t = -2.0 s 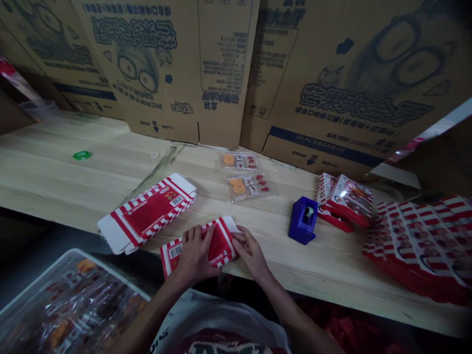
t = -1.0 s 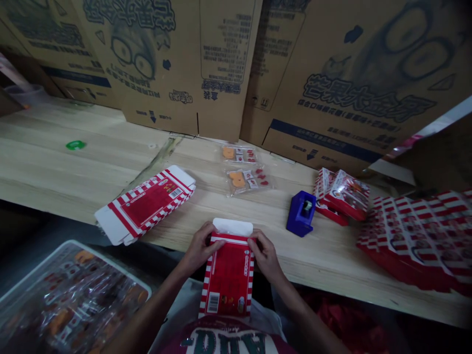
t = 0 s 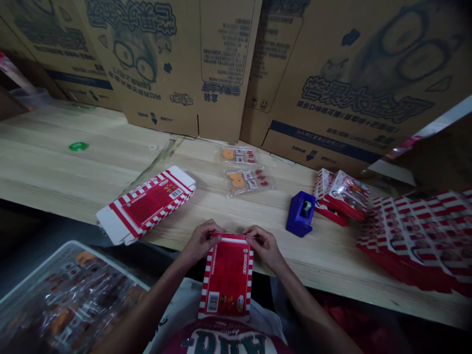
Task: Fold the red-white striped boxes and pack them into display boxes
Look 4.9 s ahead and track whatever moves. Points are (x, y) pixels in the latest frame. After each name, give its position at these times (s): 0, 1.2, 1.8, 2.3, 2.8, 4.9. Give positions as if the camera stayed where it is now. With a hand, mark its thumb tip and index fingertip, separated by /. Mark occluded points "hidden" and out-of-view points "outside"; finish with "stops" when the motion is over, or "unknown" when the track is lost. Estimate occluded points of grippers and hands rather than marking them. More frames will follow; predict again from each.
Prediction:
left hand: (225, 237)/(225, 235) (225, 231)/(223, 239) (228, 234)/(223, 239) (231, 234)/(229, 237) (236, 235)/(233, 240) (177, 206)/(166, 180)
right hand: (248, 237)/(249, 241) (246, 237)/(246, 239) (308, 222)/(309, 223) (304, 232)/(301, 234) (272, 230)/(273, 235) unknown

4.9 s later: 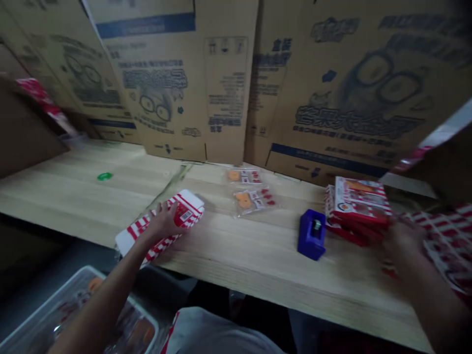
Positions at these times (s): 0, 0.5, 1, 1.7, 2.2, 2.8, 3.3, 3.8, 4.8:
red-white striped box: (162, 224) (158, 227) (202, 231) (243, 254) (239, 262) (235, 273) (233, 278) (230, 279) (229, 292)
left hand: (186, 229)/(177, 204) (175, 233)/(168, 206) (212, 246)/(196, 203) (236, 249)/(230, 232) (227, 247)/(225, 238) (223, 251)/(225, 236) (226, 253)/(225, 231) (222, 234)/(221, 227) (224, 242)/(221, 243)

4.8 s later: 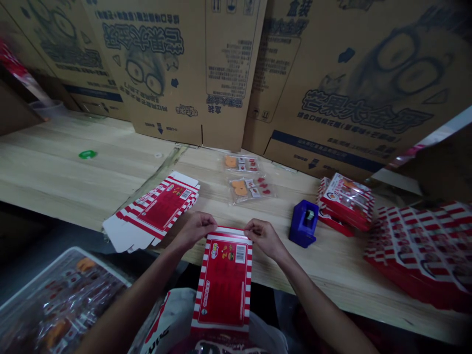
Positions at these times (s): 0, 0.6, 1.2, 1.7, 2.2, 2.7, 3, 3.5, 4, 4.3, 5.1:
red-white striped box: (224, 278) (225, 284) (221, 281) (226, 278) (210, 262) (199, 281) (206, 275) (215, 254) (215, 264) (207, 260) (200, 251)
clear snack packet: (251, 188) (251, 188) (251, 188) (251, 188) (251, 188) (251, 188) (251, 188) (249, 188) (248, 195) (248, 199) (250, 228)
left hand: (219, 229)/(216, 230) (222, 237)/(222, 238) (219, 237)/(217, 237) (226, 235)/(223, 228) (228, 223)/(227, 221) (232, 245)/(233, 244) (234, 244)/(235, 242) (190, 227)/(185, 223) (202, 297)/(234, 251) (205, 287)/(220, 239) (213, 267)/(210, 228)
right hand: (244, 232)/(246, 235) (245, 239)/(249, 238) (293, 237)/(297, 229) (311, 236)/(308, 237) unknown

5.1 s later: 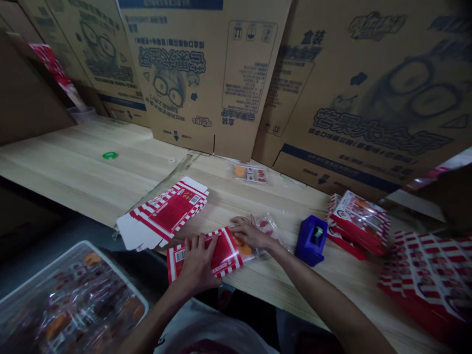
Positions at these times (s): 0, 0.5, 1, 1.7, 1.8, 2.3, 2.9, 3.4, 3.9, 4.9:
red-white striped box: (204, 258) (207, 256) (209, 260) (217, 252) (229, 274) (235, 291) (235, 288) (233, 291) (232, 298) (236, 296)
clear snack packet: (256, 239) (245, 240) (256, 240) hidden hidden hidden hidden hidden hidden hidden
left hand: (215, 276)/(215, 235) (220, 274)/(218, 234) (221, 281)/(220, 238) (231, 264)/(215, 230) (232, 262)/(219, 231) (229, 268)/(228, 246) (229, 259)/(231, 242) (229, 251)/(224, 251) (229, 253)/(229, 259) (239, 252)/(234, 256)
right hand: (236, 232)/(229, 233) (259, 227)/(259, 221) (266, 224)/(263, 226) (253, 250)/(264, 254) (251, 254)/(262, 254) (256, 260)/(257, 252) (258, 259)/(256, 248) (256, 254)/(257, 253) (253, 258)/(250, 263) (252, 256)/(258, 262)

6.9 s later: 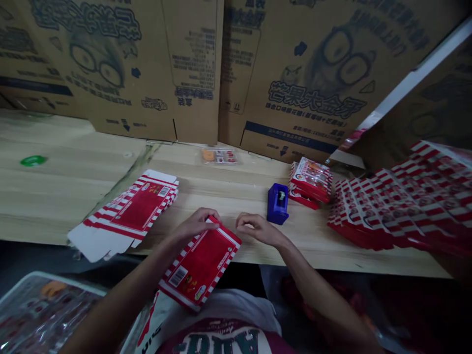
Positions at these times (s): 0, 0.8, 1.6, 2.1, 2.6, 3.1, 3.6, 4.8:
red-white striped box: (201, 264) (203, 269) (255, 194) (287, 183) (315, 174) stops
red-white striped box: (131, 212) (131, 212) (131, 212) (131, 210) (124, 201) (211, 208) (220, 221) (219, 252)
left hand: (221, 226)/(218, 225) (220, 235)/(218, 235) (208, 226)/(204, 196) (163, 213)/(140, 190) (152, 207)/(127, 181) (215, 232)/(196, 190) (208, 222)/(209, 227) (206, 216)/(206, 216)
right hand: (238, 229)/(242, 235) (224, 238)/(227, 240) (291, 199)/(289, 194) unknown

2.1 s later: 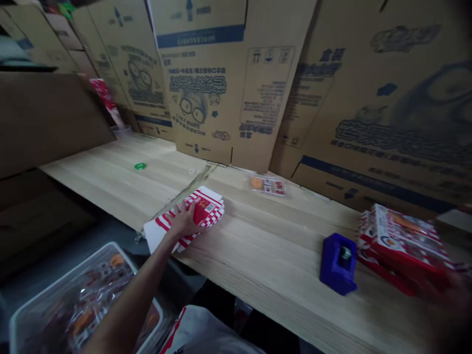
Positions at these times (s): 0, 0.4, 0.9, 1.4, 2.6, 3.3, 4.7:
red-white striped box: (359, 241) (411, 240) stops
red-white striped box: (186, 218) (185, 210) (259, 244) (265, 261) (257, 296) (258, 303) (260, 306)
left hand: (207, 229)/(195, 202) (201, 221)/(189, 193) (255, 271)/(244, 218) (250, 256)/(248, 261) (247, 247)/(247, 247) (252, 244)/(239, 254) (250, 252)/(248, 258)

